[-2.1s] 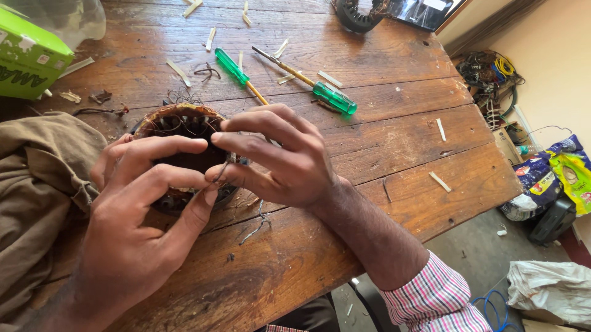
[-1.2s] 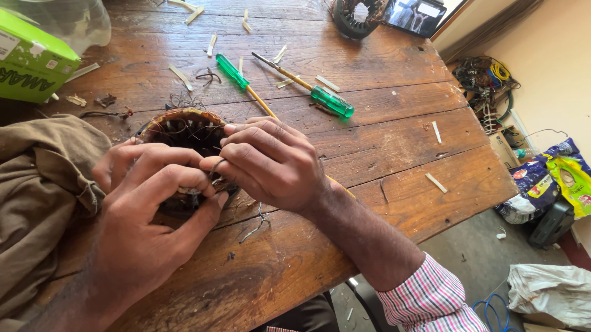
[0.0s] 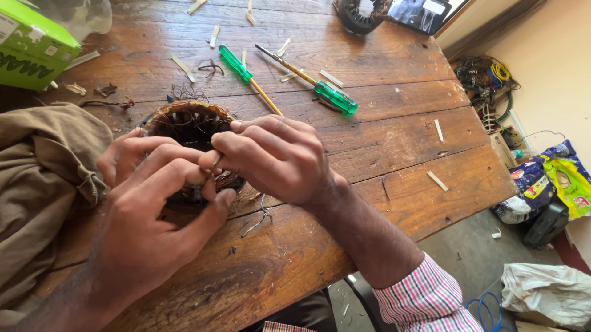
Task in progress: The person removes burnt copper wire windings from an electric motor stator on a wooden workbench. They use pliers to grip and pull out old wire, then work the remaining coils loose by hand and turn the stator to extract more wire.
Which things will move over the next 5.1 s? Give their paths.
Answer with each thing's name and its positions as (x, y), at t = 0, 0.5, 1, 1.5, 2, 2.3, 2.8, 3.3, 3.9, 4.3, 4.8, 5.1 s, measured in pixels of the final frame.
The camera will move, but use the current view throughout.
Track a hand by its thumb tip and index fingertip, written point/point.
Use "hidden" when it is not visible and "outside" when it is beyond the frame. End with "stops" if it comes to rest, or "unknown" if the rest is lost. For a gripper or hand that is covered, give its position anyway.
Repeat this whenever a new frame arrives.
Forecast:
left hand: (229, 197)/(206, 196) (223, 196)/(212, 185) (214, 185)/(203, 177) (213, 193)/(204, 179) (205, 171)/(189, 165) (202, 172)/(200, 163) (215, 196)/(211, 176) (222, 187)/(215, 173) (247, 216)/(223, 196) (249, 217)/(227, 202) (234, 204)/(217, 192) (238, 204)/(225, 190)
right hand: (213, 161)/(222, 139) (214, 160)/(226, 141) (209, 160)/(224, 138) (219, 165)/(223, 143) (222, 182)/(234, 178) (219, 181)/(231, 175) (219, 165)/(234, 146) (217, 164)/(220, 139) (212, 156)/(220, 129) (205, 158)/(222, 126) (209, 171)/(226, 137) (207, 170)/(226, 136)

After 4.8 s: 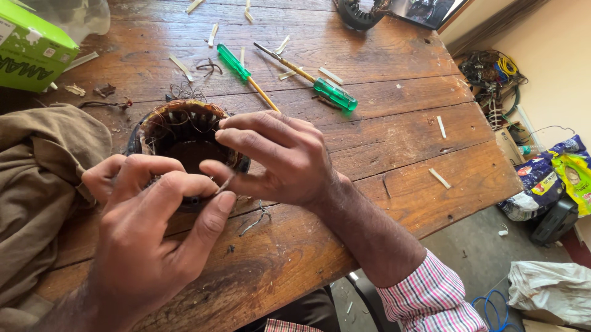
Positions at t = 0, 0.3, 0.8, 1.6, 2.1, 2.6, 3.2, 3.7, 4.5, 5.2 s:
left hand: (230, 202)/(212, 190) (234, 202)/(221, 188) (244, 213)/(214, 207) (232, 192)/(207, 206) (242, 200)/(212, 225) (197, 187)/(193, 152) (232, 204)/(198, 139) (240, 207)/(217, 173) (239, 190)/(182, 206) (213, 186)/(189, 175)
right hand: (206, 170)/(221, 135) (204, 169)/(222, 134) (209, 149)/(226, 122) (211, 134)/(213, 120) (237, 120)/(236, 122) (204, 180)/(203, 155) (195, 197)/(208, 178) (203, 170)/(218, 155) (204, 157)/(216, 154) (471, 44)/(463, 17)

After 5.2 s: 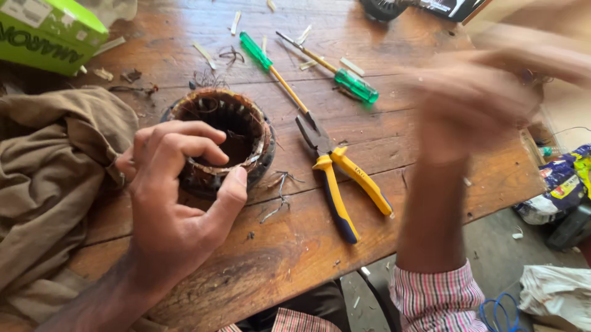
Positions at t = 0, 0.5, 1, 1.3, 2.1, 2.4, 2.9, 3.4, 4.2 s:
burnt motor stator with copper windings: (218, 141) (218, 142) (217, 141) (216, 142) (215, 142) (218, 141) (214, 140) (212, 128) (208, 130)
left hand: (240, 172)/(218, 160) (252, 183)/(229, 162) (237, 185)/(229, 157) (239, 180)/(230, 159) (243, 175)/(231, 166) (243, 182)/(222, 154) (243, 179)/(222, 153) (238, 173)/(208, 136) (215, 156)/(203, 155)
right hand: (511, 33)/(504, 4) (250, 149)/(247, 129) (245, 151)/(247, 141) (247, 149)/(251, 137) (246, 149)/(251, 139) (248, 149)/(249, 136) (244, 150)/(244, 135) (292, 100)/(289, 102) (276, 128)/(263, 93)

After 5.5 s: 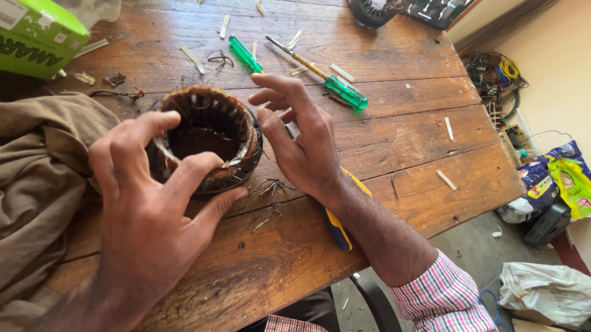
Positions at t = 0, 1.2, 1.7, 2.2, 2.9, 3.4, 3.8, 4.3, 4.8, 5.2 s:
burnt motor stator with copper windings: (205, 139) (201, 127) (202, 127) stops
left hand: (234, 197)/(211, 163) (223, 171)/(194, 140) (227, 180)/(201, 137) (227, 186)/(208, 139) (206, 193)/(195, 148) (220, 171)/(211, 148) (217, 173)/(211, 148) (224, 174)/(209, 149) (227, 174)/(208, 149) (229, 181)/(224, 154)
right hand: (263, 110)/(260, 74) (265, 113)/(251, 91) (264, 112)/(250, 92) (270, 114)/(248, 83) (259, 130)/(252, 133) (230, 155)/(234, 130) (237, 143)/(248, 134) (237, 147)/(249, 136) (235, 150)/(245, 134) (240, 145)/(243, 134)

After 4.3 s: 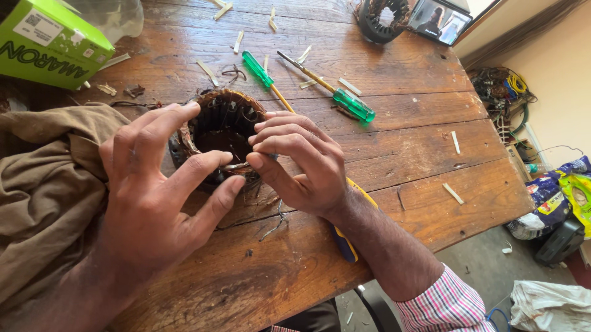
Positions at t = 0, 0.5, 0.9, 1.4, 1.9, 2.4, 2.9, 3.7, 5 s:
left hand: (235, 184)/(221, 159) (238, 184)/(220, 160) (240, 190)/(236, 165) (243, 197)/(221, 187) (245, 211)/(213, 210) (261, 237)/(230, 212) (256, 226)/(240, 210) (234, 184)/(226, 163) (237, 178)/(232, 168)
right hand: (248, 158)/(261, 147) (246, 160)/(256, 146) (251, 156)/(255, 146) (252, 175)/(266, 157) (256, 172)/(278, 146) (232, 202)/(232, 154) (235, 190)/(234, 166) (252, 171)/(260, 156) (245, 186)/(255, 167)

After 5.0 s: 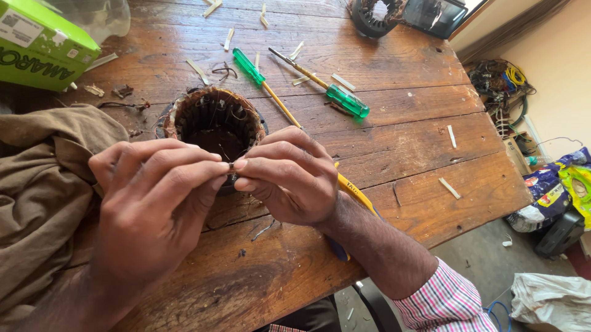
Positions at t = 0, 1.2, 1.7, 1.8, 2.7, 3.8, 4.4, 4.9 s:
left hand: (226, 176)/(220, 166) (240, 220)/(251, 206) (212, 183)/(213, 159) (213, 183)/(214, 161) (221, 176)/(217, 159) (218, 183)/(207, 158) (191, 141)/(182, 140) (185, 140)/(189, 135)
right hand: (235, 184)/(243, 164) (230, 180)/(219, 166) (238, 164)/(240, 152) (236, 166)/(241, 153) (227, 178)/(228, 162) (277, 114)/(291, 96) (256, 124)/(257, 108) (257, 127)/(248, 119)

